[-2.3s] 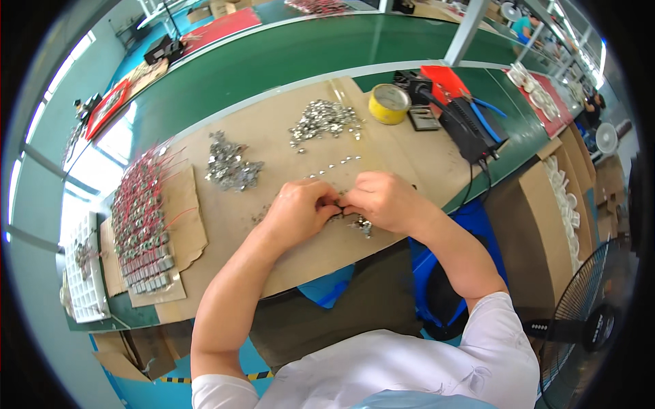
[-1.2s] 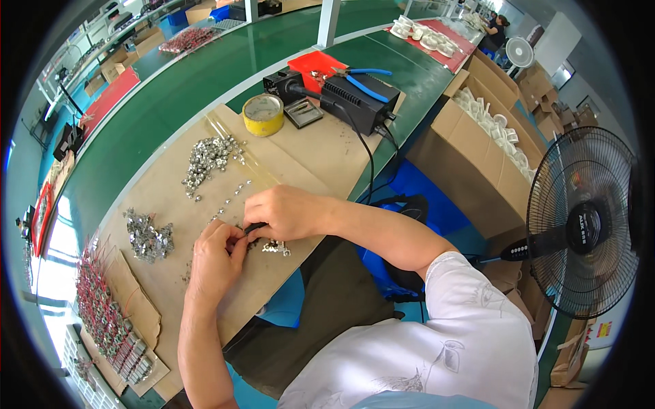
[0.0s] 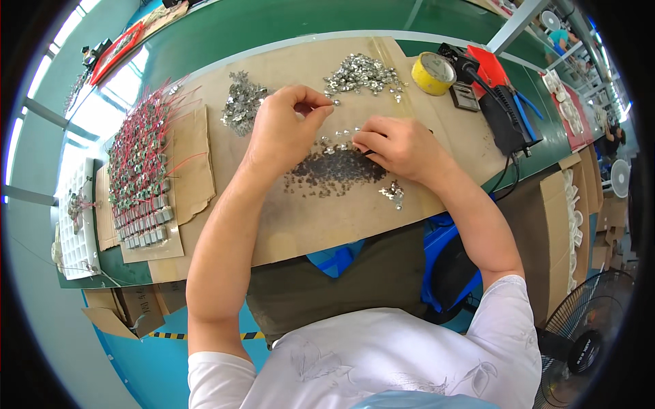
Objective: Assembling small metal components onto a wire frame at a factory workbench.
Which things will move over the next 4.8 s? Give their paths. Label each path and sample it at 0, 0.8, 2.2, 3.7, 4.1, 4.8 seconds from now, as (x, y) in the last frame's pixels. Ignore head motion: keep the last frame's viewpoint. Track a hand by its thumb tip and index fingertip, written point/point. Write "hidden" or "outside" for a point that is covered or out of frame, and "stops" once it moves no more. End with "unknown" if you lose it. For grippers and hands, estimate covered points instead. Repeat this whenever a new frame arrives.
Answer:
black tweezers: (366, 153) (406, 163) (393, 159) stops
left hand: (328, 108)/(322, 106) (358, 165)/(359, 158) (359, 164)/(361, 150) (359, 162)/(360, 150) (360, 163)/(360, 150) (365, 166)/(365, 156)
right hand: (366, 151)/(363, 143) (387, 183)/(394, 162) (391, 164)/(385, 155) (392, 162)/(387, 154) (392, 167)/(384, 155) (395, 163)/(395, 156)

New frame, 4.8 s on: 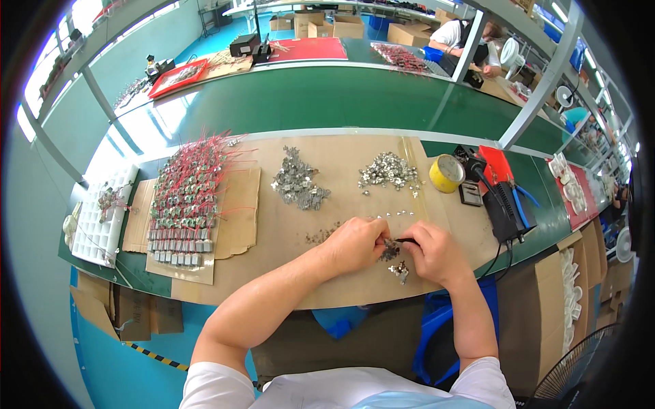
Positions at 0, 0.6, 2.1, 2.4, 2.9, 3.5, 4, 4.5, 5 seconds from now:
black tweezers: (406, 241) (401, 246) (401, 233) (426, 243) (426, 251) (423, 256) (416, 259) (422, 221) (415, 212)
small silver metal cap: (389, 242) (386, 238) (383, 221) hidden hidden hidden hidden hidden hidden
small silver metal cap: hidden hidden hidden hidden (397, 264) (399, 263) (397, 255) (403, 225) (399, 219)
left hand: (381, 245)/(383, 237) (379, 242)/(378, 232) (375, 226)/(375, 218) (385, 265)/(393, 259) (386, 266)/(389, 261) (385, 266)/(388, 259) (387, 256)/(392, 246) (378, 232)/(378, 218) (378, 238)/(379, 233)
right hand: (405, 245)/(406, 239) (395, 249)/(397, 243) (401, 233)/(397, 222) (415, 241)/(410, 231) (414, 255)/(413, 245) (410, 263)/(409, 255) (407, 263)/(407, 254) (408, 228)/(411, 224) (406, 220)/(411, 219)

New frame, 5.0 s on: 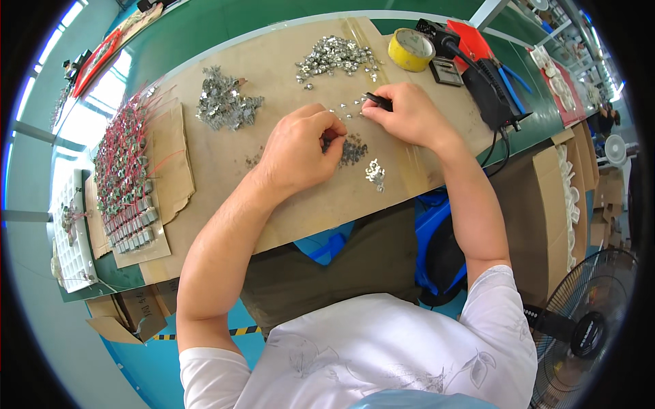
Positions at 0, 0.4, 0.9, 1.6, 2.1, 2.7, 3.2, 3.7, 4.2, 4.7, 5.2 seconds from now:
black tweezers: (380, 101) (393, 150) (397, 116) (389, 99) (394, 104) (395, 137) (397, 132) (385, 104) (403, 133) (399, 140) (385, 154)
left hand: (337, 141)/(337, 134) (340, 144)/(341, 136) (361, 176)/(373, 167) (360, 166)/(358, 161) (351, 165)/(348, 160) (349, 166)/(344, 163) (354, 149)/(351, 146) (366, 162)/(371, 149) (371, 165)/(372, 157) (358, 158)/(358, 148) (351, 155)/(357, 134)
right hand: (369, 113)/(376, 110) (382, 163)/(373, 153) (382, 125)/(393, 123) (372, 105)/(384, 105) (377, 114)/(379, 107) (378, 156)/(381, 149) (370, 148)/(367, 141) (371, 110)/(368, 102) (389, 141)/(386, 125) (394, 146)/(386, 131) (384, 158)/(381, 149)

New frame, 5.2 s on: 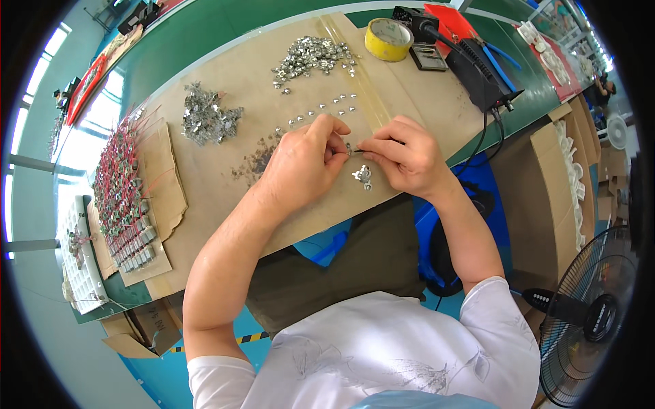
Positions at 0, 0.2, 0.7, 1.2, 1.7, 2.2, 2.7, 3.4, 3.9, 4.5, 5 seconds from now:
black tweezers: (370, 150) (371, 150) (373, 149) (379, 145) (375, 155) (389, 118) (394, 136) (390, 160) (394, 162) (439, 59) (458, 11)
small silver metal cap: (349, 147) (349, 147) (350, 145) (350, 145) (348, 148) (362, 117) (360, 109) stops
left hand: (337, 155)/(340, 133) (339, 155)/(342, 133) (340, 154)/(342, 133) (351, 152)/(351, 135) (348, 154)/(339, 133) (332, 148)/(327, 135) (287, 155)/(284, 149) (290, 151)/(285, 146) (292, 157)/(290, 150) (291, 155)/(287, 149) (303, 155)/(303, 147)
right hand: (371, 154)/(366, 145) (372, 154)/(367, 146) (372, 153)/(367, 146) (379, 156)/(366, 146) (368, 154)/(360, 142) (372, 121)/(371, 113) (377, 146)/(372, 139) (375, 173)/(367, 165) (374, 177)/(375, 172) (417, 64)/(412, 56) (443, 8)/(447, 9)

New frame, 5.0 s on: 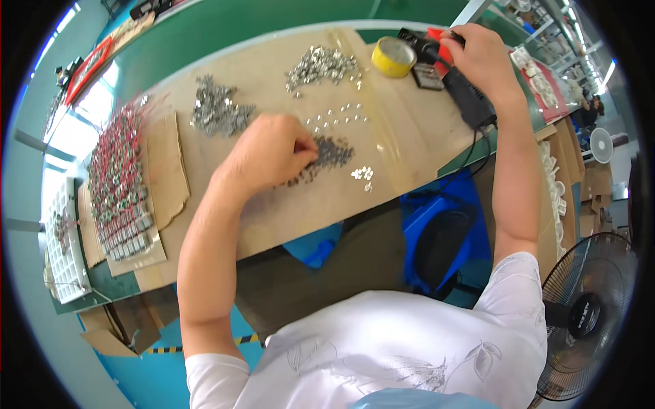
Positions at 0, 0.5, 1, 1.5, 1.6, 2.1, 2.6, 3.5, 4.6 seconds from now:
black tweezers: (457, 39) (378, 166) (374, 153) (371, 154) (370, 155) (369, 150) (361, 162) (364, 155) (355, 140)
small silver metal cap: hidden (358, 176) (350, 170) (345, 159) (345, 159) (344, 157) (344, 155) (350, 153) hidden
left hand: (308, 158)/(308, 150) (301, 115)/(296, 110) (307, 127)/(303, 119) (336, 161)/(331, 139) (338, 161)/(330, 140) (336, 161)/(332, 145) (334, 160)/(331, 145) (342, 163)/(339, 147) (312, 137)/(301, 126)
right hand: (445, 36)/(448, 36) (363, 176)/(364, 168) (358, 170)/(358, 161) (356, 160)/(347, 140) (352, 162)/(346, 140) (366, 155)/(358, 145) (362, 164)/(357, 156) (363, 166)/(353, 160) (335, 149)/(334, 138)

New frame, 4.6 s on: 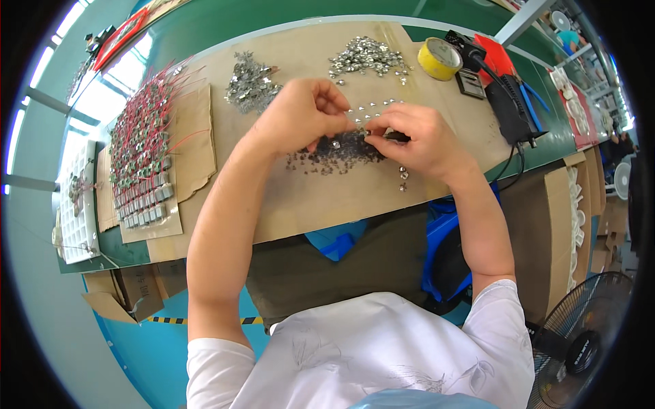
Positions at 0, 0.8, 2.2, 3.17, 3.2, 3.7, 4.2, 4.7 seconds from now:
black tweezers: (395, 136) (387, 135) (405, 152) (409, 153) (409, 153) (398, 159) stops
small silver metal cap: hidden (358, 131) hidden (388, 150) (388, 150) stops
left hand: (351, 126)/(341, 113) (347, 129)/(348, 110) (359, 151)/(351, 131) (370, 155)/(373, 144) stops
right hand: (374, 142)/(375, 130) (365, 140)/(364, 127) (394, 159)/(395, 152) (406, 159)/(402, 142) (409, 159)/(407, 142) (400, 163)/(397, 151) stops

